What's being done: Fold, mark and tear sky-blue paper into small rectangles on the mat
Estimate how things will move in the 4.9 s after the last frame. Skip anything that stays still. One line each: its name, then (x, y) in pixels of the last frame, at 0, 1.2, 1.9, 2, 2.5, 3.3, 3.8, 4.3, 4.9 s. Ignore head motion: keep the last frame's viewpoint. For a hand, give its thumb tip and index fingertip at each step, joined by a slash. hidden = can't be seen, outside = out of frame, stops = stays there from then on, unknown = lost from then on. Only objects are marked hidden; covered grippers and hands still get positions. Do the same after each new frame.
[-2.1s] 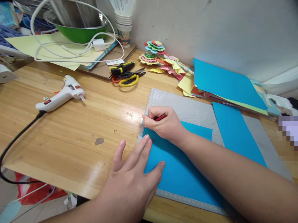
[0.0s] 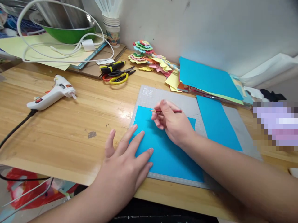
red and black pencil: (168, 111) (198, 182) (198, 181) (197, 180) (200, 175) (197, 181) stops
left hand: (152, 160)/(153, 153) (162, 160)/(153, 158) stops
right hand: (161, 98)/(156, 108) (178, 172)/(201, 188) (178, 169)/(200, 186) (178, 169)/(200, 186) (186, 172)/(183, 177) (179, 169)/(202, 186) (180, 168)/(202, 184) stops

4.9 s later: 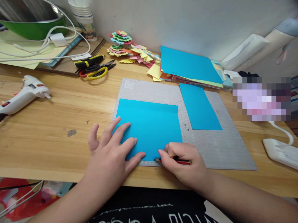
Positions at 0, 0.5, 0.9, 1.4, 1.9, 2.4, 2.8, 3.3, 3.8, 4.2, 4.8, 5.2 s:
large sky-blue paper sheet: (148, 129) (148, 129) (148, 129) (150, 132) (158, 130) (158, 131) (158, 122) (156, 121) (155, 121) stops
red and black pencil: (175, 160) (174, 162) (197, 132) (166, 100) hidden (200, 152) (218, 113) (151, 145) (149, 145) (148, 144) (143, 139) (144, 139)
left hand: (142, 149)/(133, 148) (143, 149)/(134, 148) (138, 151)/(136, 146) (125, 152)/(126, 143) (106, 100)/(110, 104) (135, 176)/(140, 152) (131, 126)/(122, 139) (130, 128)/(120, 138) (121, 140)/(126, 134) (122, 149)/(129, 142) stops
right hand: (161, 153)/(180, 165) (159, 155)/(179, 166) (184, 131)/(170, 124) (159, 108)/(160, 104) (244, 124)/(231, 130) (194, 154)/(186, 166) (193, 117)/(209, 121) (147, 150)/(133, 143) (147, 151)/(133, 146) (146, 149)/(130, 142) (135, 152)/(128, 139) (135, 153)/(128, 140)

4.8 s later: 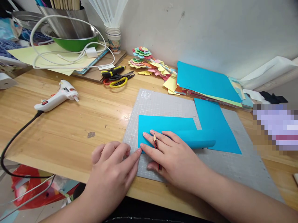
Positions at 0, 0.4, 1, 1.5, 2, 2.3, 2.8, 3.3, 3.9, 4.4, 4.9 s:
left hand: (136, 158)/(142, 152) (135, 158)/(143, 151) (134, 157)/(138, 156) (134, 157)/(140, 154) (134, 156)/(137, 151) (135, 158)/(141, 156) (136, 158)/(139, 158) (135, 158)/(139, 158) (135, 158)/(140, 157) (135, 156)/(135, 156) (142, 161)/(137, 165)

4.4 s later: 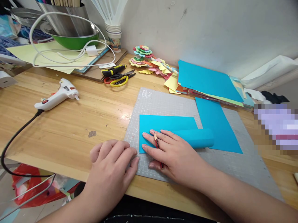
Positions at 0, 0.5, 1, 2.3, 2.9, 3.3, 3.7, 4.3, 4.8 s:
left hand: (136, 155)/(137, 155) (144, 160)/(139, 164) (135, 158)/(138, 155) (134, 143)/(138, 130) (134, 132)/(143, 123) stops
right hand: (150, 163)/(143, 149) (150, 162)/(143, 149) (149, 162)/(143, 150) (150, 164)/(144, 150) (150, 162)/(142, 153) (151, 163)/(141, 153) (151, 162)/(140, 153) (151, 161)/(140, 155) (152, 160)/(142, 156)

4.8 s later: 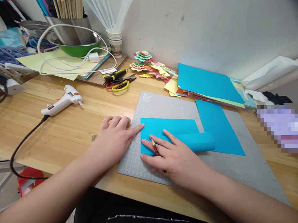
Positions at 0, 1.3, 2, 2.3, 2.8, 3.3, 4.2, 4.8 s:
red and black pencil: (158, 154) (157, 154) (155, 166) (158, 172) (157, 172) (169, 173) (209, 173) (240, 163)
left hand: (135, 134)/(144, 126) (142, 135)/(142, 128) stops
right hand: (154, 163)/(143, 159) (154, 163)/(143, 159) (152, 172)/(149, 175) (159, 181)/(146, 167) (160, 187)/(149, 168) (169, 184)/(156, 158) (203, 177)/(193, 157) (218, 161)/(218, 161)

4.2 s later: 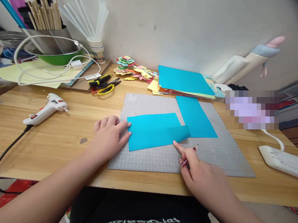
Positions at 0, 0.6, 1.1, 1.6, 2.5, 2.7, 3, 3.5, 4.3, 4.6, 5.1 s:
large sky-blue paper sheet: (154, 131) (156, 130) (147, 129) (146, 130) (148, 128) (147, 128) (147, 128) (147, 128) (147, 130) (146, 130) (149, 130)
red and black pencil: (189, 157) (210, 143) (181, 150) (185, 124) (186, 123) (186, 123) (186, 123) (180, 124) (179, 126) (179, 126) (185, 122)
left hand: (130, 132)/(130, 125) (130, 131)/(129, 125) (152, 149)/(158, 143) (164, 143)/(162, 142) (170, 147)/(175, 139) (166, 147)/(174, 139) (168, 147)/(175, 140) (169, 153)/(177, 147) (133, 154)/(136, 143) (112, 151)/(109, 149) (135, 146)/(137, 132)
right hand: (184, 161)/(176, 146) (194, 145)/(195, 145) (176, 153)/(170, 151) (181, 128)/(176, 132) (180, 128)/(181, 133) (180, 128)/(181, 133) (180, 129)/(179, 133) (174, 131)/(164, 120) (174, 133)/(174, 135) (173, 133)/(174, 135) (177, 127)/(181, 130)

